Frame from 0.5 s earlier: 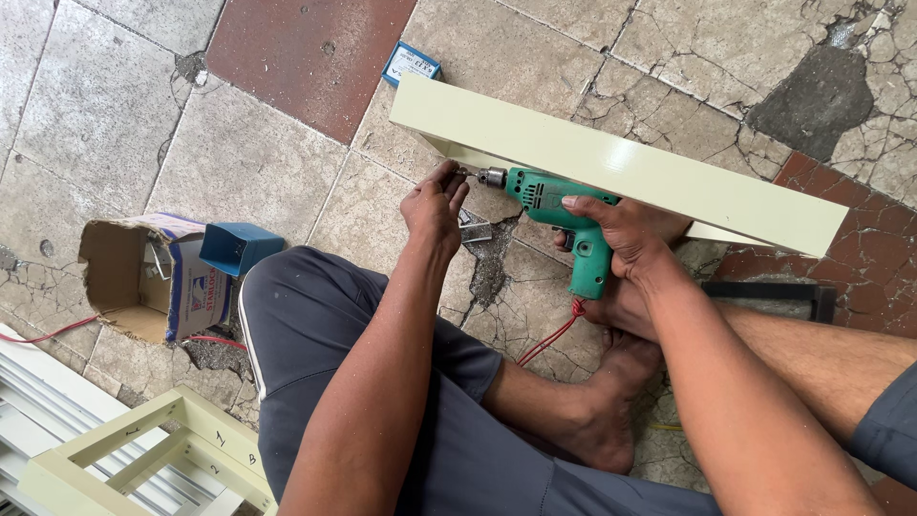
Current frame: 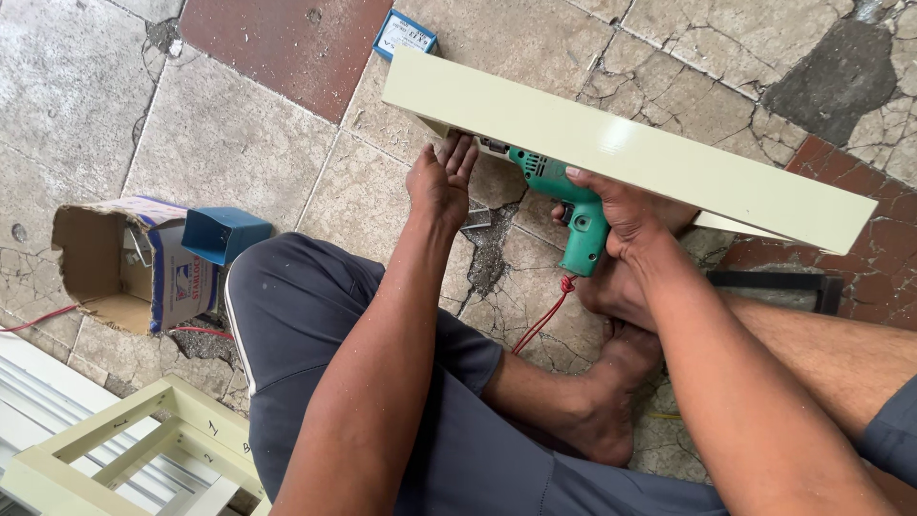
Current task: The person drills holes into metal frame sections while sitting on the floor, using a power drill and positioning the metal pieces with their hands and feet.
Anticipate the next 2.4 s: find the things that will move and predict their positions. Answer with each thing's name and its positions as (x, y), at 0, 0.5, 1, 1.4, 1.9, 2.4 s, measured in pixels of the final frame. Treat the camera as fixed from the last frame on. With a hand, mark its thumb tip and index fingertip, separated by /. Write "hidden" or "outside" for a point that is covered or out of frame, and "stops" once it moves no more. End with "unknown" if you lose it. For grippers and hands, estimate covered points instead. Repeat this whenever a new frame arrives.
green power drill: (570, 191) (579, 191) (588, 211) (585, 200) (577, 201) (525, 272)
left hand: (425, 148)/(432, 145) (401, 128)/(402, 130) (464, 78)/(448, 99) (452, 88)/(450, 103) (338, 90)/(325, 38) (629, 142)/(730, 40)
right hand: (573, 174)/(565, 161) (572, 169)/(565, 165) (579, 171)/(573, 172) (570, 166)/(572, 150) (555, 198)/(559, 183) (492, 269)/(494, 240)

